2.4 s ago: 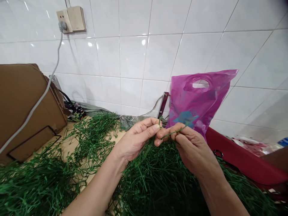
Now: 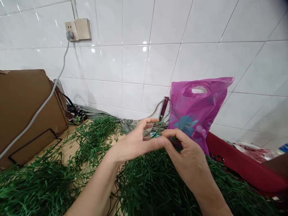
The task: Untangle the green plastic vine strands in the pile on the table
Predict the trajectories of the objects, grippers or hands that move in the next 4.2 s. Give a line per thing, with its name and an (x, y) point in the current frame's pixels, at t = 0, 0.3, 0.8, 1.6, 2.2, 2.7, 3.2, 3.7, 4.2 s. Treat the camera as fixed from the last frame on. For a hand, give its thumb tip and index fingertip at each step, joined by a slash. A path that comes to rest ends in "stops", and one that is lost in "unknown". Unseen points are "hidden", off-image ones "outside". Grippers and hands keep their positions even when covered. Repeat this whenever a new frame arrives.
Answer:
green plastic vine strand: (151, 132) (158, 133) (163, 136) (164, 137) (159, 131) (164, 136) (166, 146) (154, 128) (159, 136)
left hand: (167, 139)/(160, 123) (161, 142)/(159, 140) (163, 145)/(157, 141) (162, 139)/(158, 145) (164, 131)/(158, 136) (166, 137)/(159, 145) (169, 147)/(161, 156) (153, 128)/(155, 132) (161, 143)/(158, 138)
right hand: (162, 137)/(161, 140) (167, 137)/(164, 139) (165, 137)/(164, 143) (169, 137)/(168, 138) (196, 133)/(196, 135) (165, 139)/(162, 142) (166, 148)/(170, 161) (181, 149)/(171, 148) (163, 141)/(160, 143)

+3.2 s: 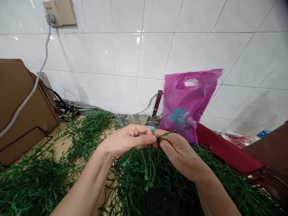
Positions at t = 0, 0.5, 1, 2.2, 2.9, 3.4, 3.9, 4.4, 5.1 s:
green plastic vine strand: (158, 137) (146, 121) (151, 128) (153, 131) (152, 133) (155, 137) (154, 134) (146, 135) (151, 127)
left hand: (160, 139)/(153, 148) (145, 121)/(147, 125) (152, 135)/(150, 131) (152, 133)/(150, 134) (151, 135)/(150, 137) (160, 142)/(153, 146) (155, 142)/(152, 141) (150, 140)/(145, 139) (159, 130)/(148, 136)
right hand: (158, 140)/(161, 152) (171, 140)/(163, 139) (155, 133)/(152, 135) (157, 135)/(155, 134) (158, 131)/(153, 136) (155, 140)/(155, 141) (156, 140)/(149, 146) (176, 136)/(172, 148) (152, 134)/(149, 133)

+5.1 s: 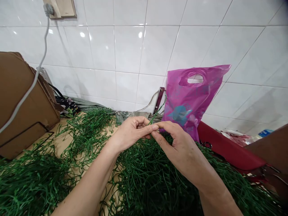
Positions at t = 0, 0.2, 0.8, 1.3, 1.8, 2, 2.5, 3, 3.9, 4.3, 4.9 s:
green plastic vine strand: (153, 124) (154, 123) (152, 125) (151, 120) (118, 113) (130, 110) (144, 114) (152, 126) (144, 121) stops
left hand: (162, 127)/(150, 133) (157, 124)/(152, 132) (157, 123)/(157, 130) (156, 124)/(155, 126) (126, 100)/(120, 105) (138, 107)/(136, 111) (152, 113)/(149, 121) (153, 131)/(150, 130) (153, 123)/(146, 127) (153, 122)/(150, 126) (153, 126)/(146, 129)
right hand: (154, 131)/(150, 130) (156, 129)/(151, 136) (152, 130)/(150, 134) (153, 128)/(153, 137) (148, 165)/(146, 178) (169, 151)/(162, 143) (158, 129)/(153, 131) (156, 133)/(151, 129) (153, 130)/(154, 139) (152, 132)/(152, 133) (158, 141)/(150, 124)

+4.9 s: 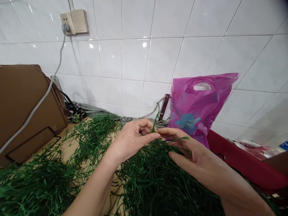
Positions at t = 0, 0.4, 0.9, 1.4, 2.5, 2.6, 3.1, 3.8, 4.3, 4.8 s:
green plastic vine strand: (153, 131) (162, 137) (158, 132) (156, 130) (156, 128) (154, 128) (142, 128) (145, 132) (157, 125) (146, 120)
left hand: (161, 135)/(154, 138) (165, 142)/(161, 145) (167, 136)/(162, 139) (169, 130)/(161, 134) (167, 130)/(156, 137) (165, 125)/(157, 135) (147, 110)/(148, 119) (138, 104)/(147, 109) (161, 130)/(161, 129) (148, 117)/(150, 125)
right hand: (167, 151)/(158, 133) (157, 147)/(156, 149) (163, 138)/(163, 145) (169, 136)/(170, 143) (161, 138)/(156, 147) (165, 138)/(162, 154) (189, 170)/(186, 165) (144, 150)/(150, 159) (154, 136)/(158, 148) (164, 133)/(162, 141)

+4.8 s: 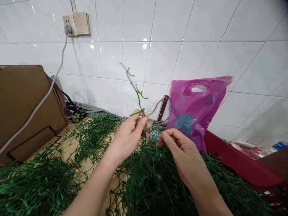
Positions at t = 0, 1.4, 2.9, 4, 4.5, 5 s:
green plastic vine strand: (145, 120) (161, 138) (134, 129) (161, 135) (165, 135) (156, 130)
left hand: (147, 117)/(149, 124) (166, 138)/(161, 148) (146, 115)/(144, 124) (162, 139)/(159, 141) (169, 139)/(164, 143) (165, 127)/(157, 133)
right hand: (162, 132)/(160, 140) (172, 142)/(171, 145) unknown

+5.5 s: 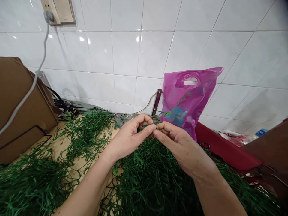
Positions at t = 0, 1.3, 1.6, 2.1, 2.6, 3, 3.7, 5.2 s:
green plastic vine strand: (155, 125) (159, 130) (145, 130) (125, 119) (151, 122) (144, 117) (148, 121) (146, 122)
left hand: (155, 125)/(152, 129) (169, 122)/(169, 137) (153, 111)/(155, 121) (126, 103)/(136, 101) (154, 122)/(166, 118) (148, 116)/(156, 118) (153, 125)/(156, 126) (154, 121)/(155, 129)

